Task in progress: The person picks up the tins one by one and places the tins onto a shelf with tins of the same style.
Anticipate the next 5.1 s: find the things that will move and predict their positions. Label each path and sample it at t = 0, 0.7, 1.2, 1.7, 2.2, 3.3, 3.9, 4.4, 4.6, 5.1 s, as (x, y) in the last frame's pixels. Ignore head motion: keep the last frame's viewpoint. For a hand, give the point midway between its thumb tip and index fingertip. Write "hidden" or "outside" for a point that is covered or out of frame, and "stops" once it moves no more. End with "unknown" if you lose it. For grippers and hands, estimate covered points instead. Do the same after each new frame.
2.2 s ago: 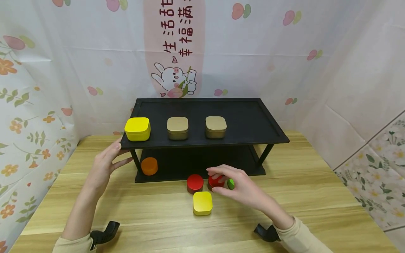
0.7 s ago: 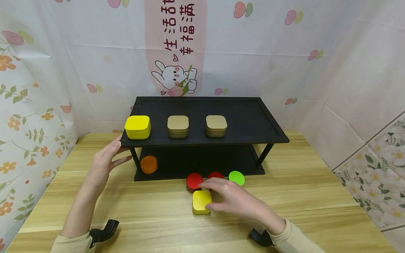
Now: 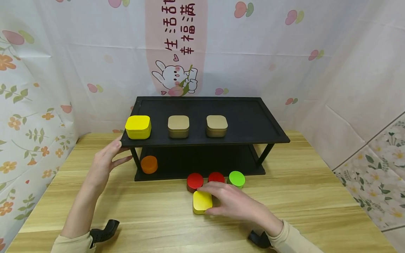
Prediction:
yellow square tin: (202, 202) (203, 202) (204, 200) (208, 195) (214, 187) (236, 165) (250, 154) (257, 140) (258, 135) (257, 128)
right hand: (203, 204) (203, 204) (203, 202) (208, 197) (214, 189) (239, 168) (254, 156) (262, 141) (262, 136) (260, 126)

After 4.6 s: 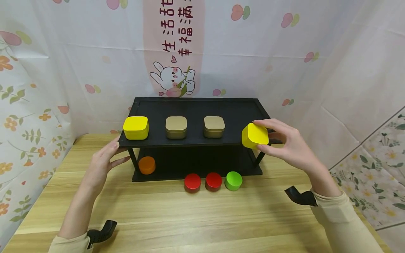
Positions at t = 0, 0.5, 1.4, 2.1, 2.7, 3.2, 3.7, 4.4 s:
yellow square tin: (255, 136) (253, 128) (249, 126) stops
right hand: (259, 136) (257, 127) (252, 123) (250, 126) (249, 126) (251, 121) (261, 118) (260, 136)

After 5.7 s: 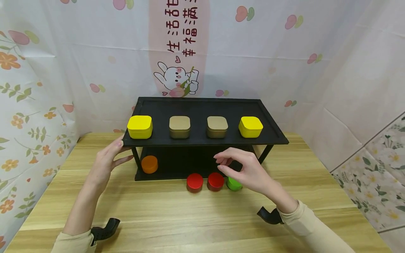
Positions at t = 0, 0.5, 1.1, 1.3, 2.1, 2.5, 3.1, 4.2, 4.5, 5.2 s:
red round tin: (194, 183) (194, 183) (194, 183) (194, 183) (194, 183) (194, 183) (195, 182) (186, 172) (183, 168) (181, 165)
right hand: (219, 165) (206, 171) (198, 174) (196, 174) (192, 178) (192, 180) (192, 183) (183, 173) (180, 169) (178, 164)

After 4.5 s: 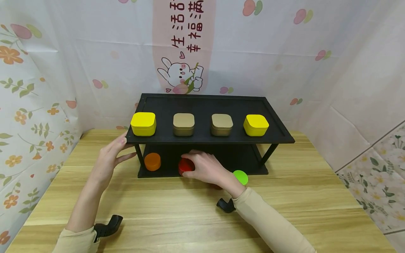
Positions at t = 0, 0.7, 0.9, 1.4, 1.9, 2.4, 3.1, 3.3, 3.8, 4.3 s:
right hand: (184, 167) (181, 162) (181, 162) (180, 161) (180, 161) (186, 158) (203, 161) (207, 163) (216, 168) (220, 173)

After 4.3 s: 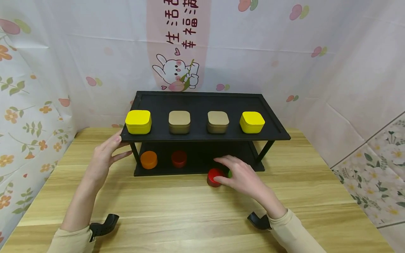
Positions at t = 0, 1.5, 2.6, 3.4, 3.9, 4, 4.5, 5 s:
red round tin: (215, 177) (216, 177) (215, 166) (214, 160) stops
right hand: (216, 171) (216, 178) (214, 166) (213, 158) stops

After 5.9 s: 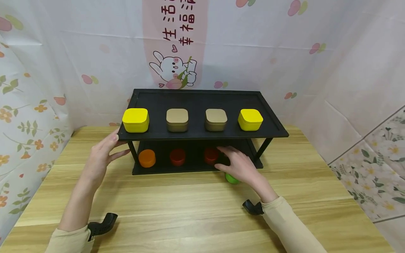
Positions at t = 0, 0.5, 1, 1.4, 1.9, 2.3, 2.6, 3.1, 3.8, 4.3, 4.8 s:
green round tin: (233, 176) (233, 176) (233, 176) (233, 176) (235, 174) (235, 174) (235, 174) (235, 173) (239, 166) (241, 160) (242, 157)
right hand: (218, 157) (223, 161) (227, 166) (231, 170) (233, 173) (234, 174) (233, 174) (234, 172) (238, 165) (240, 160) (240, 156)

